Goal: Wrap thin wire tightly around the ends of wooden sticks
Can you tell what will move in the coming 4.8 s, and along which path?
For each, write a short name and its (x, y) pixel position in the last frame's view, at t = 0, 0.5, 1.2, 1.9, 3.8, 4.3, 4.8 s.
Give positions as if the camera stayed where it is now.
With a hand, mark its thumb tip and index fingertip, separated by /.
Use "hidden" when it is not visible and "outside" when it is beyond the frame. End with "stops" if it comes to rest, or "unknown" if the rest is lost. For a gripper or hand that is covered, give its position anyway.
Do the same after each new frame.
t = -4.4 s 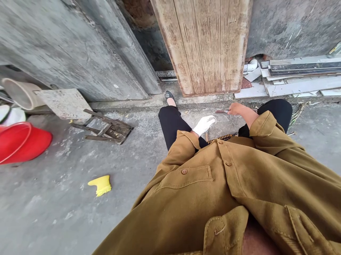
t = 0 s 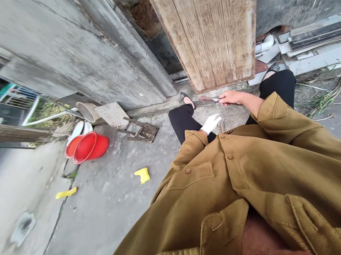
reddish-brown stick wrapped with wire: (217, 99) (232, 120) (231, 117) (228, 103) (231, 121) (224, 96) (227, 117)
right hand: (219, 104)/(222, 106) (237, 119)/(236, 120) (235, 117)/(235, 117) (230, 106)/(231, 107) (236, 121)/(236, 122) (225, 100)/(227, 102) (232, 117)/(231, 120)

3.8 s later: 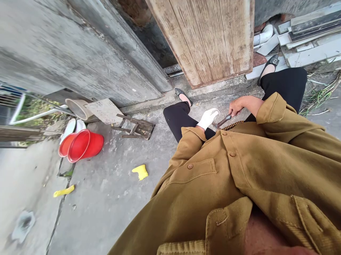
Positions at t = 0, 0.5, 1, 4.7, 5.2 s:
reddish-brown stick wrapped with wire: (228, 118) (221, 91) (224, 113) (229, 118) (222, 94)
right hand: (233, 117)/(232, 118) (222, 96)/(224, 98) (229, 114)/(227, 116) (234, 117)/(234, 119) (225, 99)/(226, 100)

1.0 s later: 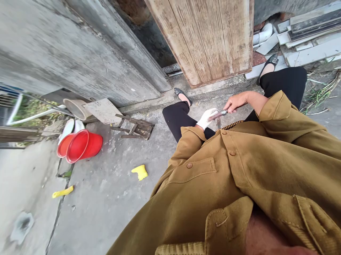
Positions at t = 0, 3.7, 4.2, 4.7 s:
reddish-brown stick wrapped with wire: (224, 113) (229, 118) (222, 93) (225, 113)
right hand: (229, 113)/(227, 116) (234, 116)/(234, 118) (224, 98)/(225, 100) (228, 116)/(231, 116)

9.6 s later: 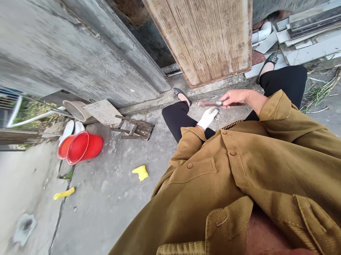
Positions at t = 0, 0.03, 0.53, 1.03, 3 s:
reddish-brown stick wrapped with wire: (219, 103) (218, 99) (228, 104) (218, 108) (223, 80)
right hand: (220, 109)/(223, 109) (219, 104)/(223, 105) (232, 106)/(233, 105) (221, 112)/(226, 111) (223, 86)/(225, 88)

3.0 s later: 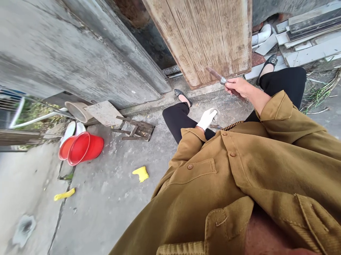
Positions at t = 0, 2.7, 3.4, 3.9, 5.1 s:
reddish-brown stick wrapped with wire: (223, 81) (213, 98) (200, 86) (202, 81) (219, 53)
metal hand tool with wooden handle: (215, 118) (217, 113) (210, 108) (204, 103) (215, 92)
left hand: (221, 107)/(221, 113) (219, 117)/(219, 115) unknown
right hand: (223, 87)/(225, 89) (215, 103)/(212, 102) (200, 91)/(205, 92) (202, 85)/(201, 88) (221, 64)/(219, 63)

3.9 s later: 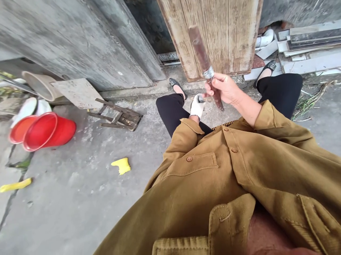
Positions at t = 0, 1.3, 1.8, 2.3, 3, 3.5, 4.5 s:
reddish-brown stick wrapped with wire: (208, 73) (233, 46) (211, 87) (227, 99) (229, 101) (219, 96) (242, 66)
metal hand tool with wooden handle: (202, 98) (214, 89) (214, 96) (215, 103) (217, 114) (219, 109) (219, 99)
left hand: (210, 100)/(207, 97) (213, 100)/(208, 85) (217, 97)/(218, 90) unknown
right hand: (209, 77)/(205, 81) (235, 57)/(230, 58) (211, 92)/(217, 92) (230, 102)/(231, 101) (233, 105)/(233, 104) (221, 102)/(223, 101) (238, 69)/(235, 73)

